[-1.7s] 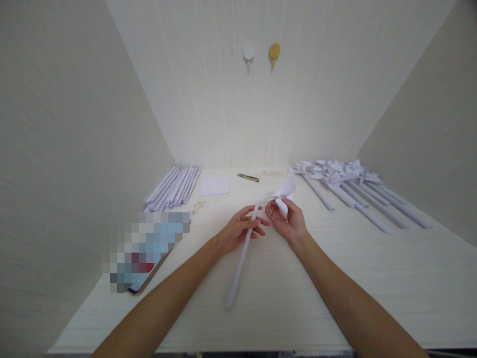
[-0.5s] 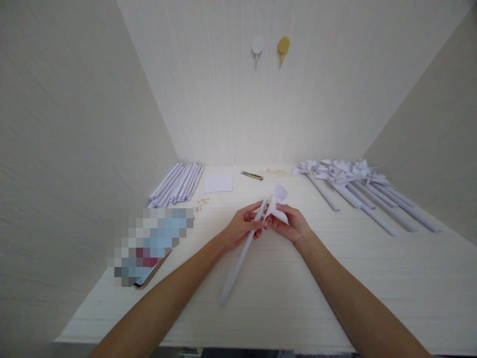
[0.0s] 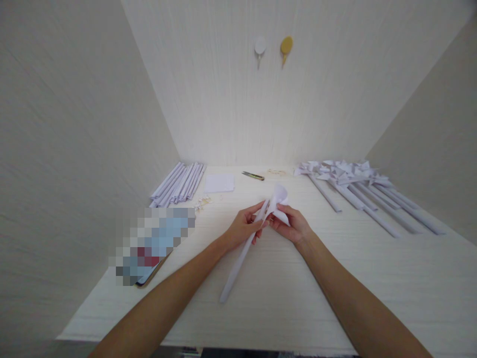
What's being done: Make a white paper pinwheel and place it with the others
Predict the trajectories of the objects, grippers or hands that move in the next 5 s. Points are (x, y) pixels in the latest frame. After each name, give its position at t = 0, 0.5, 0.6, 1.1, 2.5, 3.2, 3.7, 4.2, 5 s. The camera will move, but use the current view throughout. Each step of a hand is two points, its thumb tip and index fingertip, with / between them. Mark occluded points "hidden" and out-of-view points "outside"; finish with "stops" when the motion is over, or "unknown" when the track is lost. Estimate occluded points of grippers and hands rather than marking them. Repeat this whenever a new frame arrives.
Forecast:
white rolled paper stick: (244, 251) (242, 249) (242, 249) (241, 247) (242, 248) (243, 250) (242, 252) (239, 239) (238, 233)
white paper pinwheel head: (278, 204) (275, 204) (275, 204) (274, 204) (273, 202) (273, 200) (267, 199) (247, 187) (232, 183)
left hand: (271, 223)/(268, 201) (269, 220)/(266, 200) (269, 220)/(266, 199) (267, 218)/(264, 199) (267, 217)/(269, 203) (269, 219)/(272, 212) (267, 217)/(265, 222) (250, 201)/(249, 206) (239, 195)/(240, 197)
right hand: (274, 206)/(273, 205) (272, 206)/(271, 202) (272, 206)/(270, 201) (271, 205)/(269, 202) (270, 202)/(267, 203) (272, 201)/(268, 199) (270, 200)/(269, 202) (272, 195)/(268, 199) (235, 238)/(250, 245)

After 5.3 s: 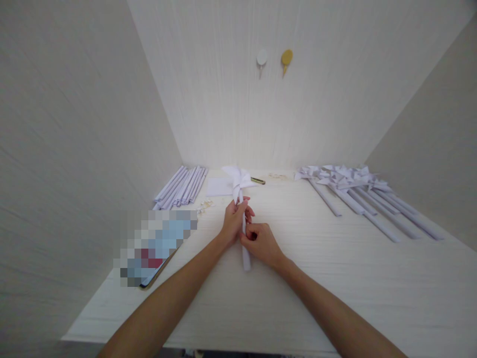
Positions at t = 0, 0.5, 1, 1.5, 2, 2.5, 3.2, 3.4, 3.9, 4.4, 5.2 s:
white rolled paper stick: (244, 229) (251, 221) (255, 205) (321, 193) (340, 202) (342, 202) (347, 202) stops
white paper pinwheel head: (238, 182) (237, 178) (241, 173) (299, 165) (318, 178) (319, 181) (321, 182) stops
left hand: (248, 200)/(249, 200) (252, 203)/(253, 210) (251, 207)/(255, 212) (255, 214)/(257, 218) (256, 215)/(258, 220) (257, 216)/(259, 220) (258, 216)/(259, 220) (258, 216)/(259, 220) (258, 216)/(260, 221) (258, 216)/(259, 220) (256, 220)/(256, 223)
right hand: (244, 235)/(254, 244) (250, 225)/(255, 228) (260, 218)/(262, 213) (331, 206)/(327, 203) (361, 218)/(351, 212) (359, 219)/(350, 214) (361, 221)/(353, 217) (361, 221)/(354, 217) (360, 219)/(355, 218) (357, 218)/(357, 216) (279, 213)/(277, 216)

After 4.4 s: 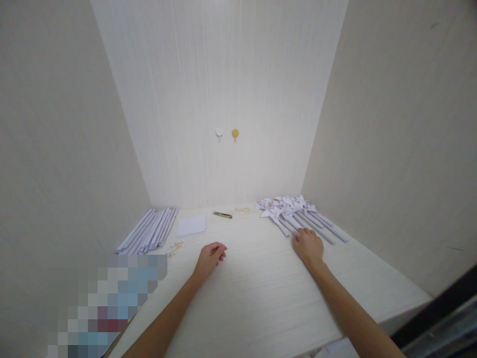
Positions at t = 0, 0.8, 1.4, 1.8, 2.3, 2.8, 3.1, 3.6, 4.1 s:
left hand: (225, 247)/(227, 252) (223, 252)/(224, 255) (222, 255)/(223, 257) (210, 232)/(212, 235) (208, 229)/(197, 229) (205, 228)/(196, 230) (206, 229)/(197, 230) (198, 224)/(197, 227) (198, 223)/(196, 225)
right hand: (297, 236)/(298, 235) (242, 242)/(242, 245) (232, 248)/(232, 251) stops

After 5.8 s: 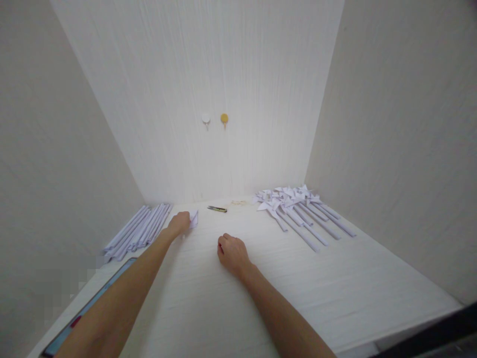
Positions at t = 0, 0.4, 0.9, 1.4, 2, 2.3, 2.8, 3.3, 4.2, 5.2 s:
white square paper sheet: (192, 220) (184, 214) (211, 211) (226, 221) (231, 226) (230, 226) (228, 226) (224, 231) (219, 240) (229, 232)
white square paper sheet: hidden hidden (232, 218) (226, 215) (220, 212) (218, 211) (186, 217) (182, 222) stops
left hand: (187, 220)/(188, 222) (180, 200)/(181, 203) (187, 211)/(187, 213) (220, 239)/(221, 244) (220, 215)/(214, 209) (217, 214)/(216, 214) (181, 218)/(170, 211) (209, 223)/(217, 230) (203, 239)/(206, 249) (210, 240)/(213, 233)
right hand: (221, 245)/(219, 247) (221, 244)/(218, 247) (227, 229)/(224, 232) (225, 227)/(223, 224) (241, 222)/(236, 221) (238, 222)/(236, 221) (234, 223)/(233, 222) (229, 226)/(227, 229) (230, 239)/(233, 225) (233, 231)/(237, 237)

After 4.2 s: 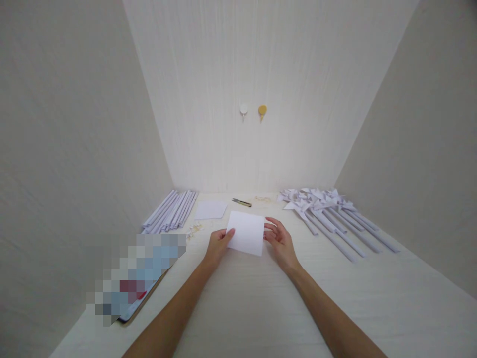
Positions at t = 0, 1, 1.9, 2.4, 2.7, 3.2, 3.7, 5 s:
white square paper sheet: (246, 233) (256, 226) (252, 222) stops
left hand: (236, 229)/(236, 239) (244, 231)/(243, 225) (239, 227)/(236, 230) (239, 228)/(234, 233) (238, 229)/(234, 232) (236, 226)/(232, 228) (234, 226)/(230, 227) (245, 232)/(242, 236)
right hand: (264, 233)/(266, 220) (266, 225)/(267, 232) (265, 227)/(269, 230) (267, 229)/(271, 231) (266, 230)/(272, 232) (267, 228)/(272, 229) (267, 229)/(273, 231) (266, 225)/(266, 225)

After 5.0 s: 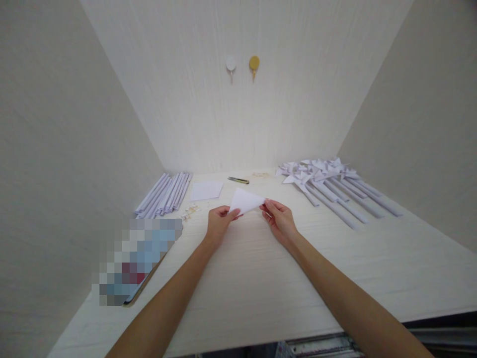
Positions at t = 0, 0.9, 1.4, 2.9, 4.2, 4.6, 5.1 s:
white square paper sheet: (245, 201) (245, 201) (246, 200) (242, 203) (239, 211) (236, 212) (235, 214)
left hand: (241, 210)/(239, 214) (241, 209)/(237, 214) (240, 209)/(237, 213) (233, 205)/(230, 201) (222, 198)/(225, 198) (218, 197)/(222, 196) (216, 196)/(219, 195)
right hand: (264, 200)/(264, 201) (265, 200)/(265, 200) (265, 200)/(265, 201) (258, 211)/(257, 206) (258, 207)/(261, 210) (254, 211)/(258, 214) (253, 212)/(258, 215)

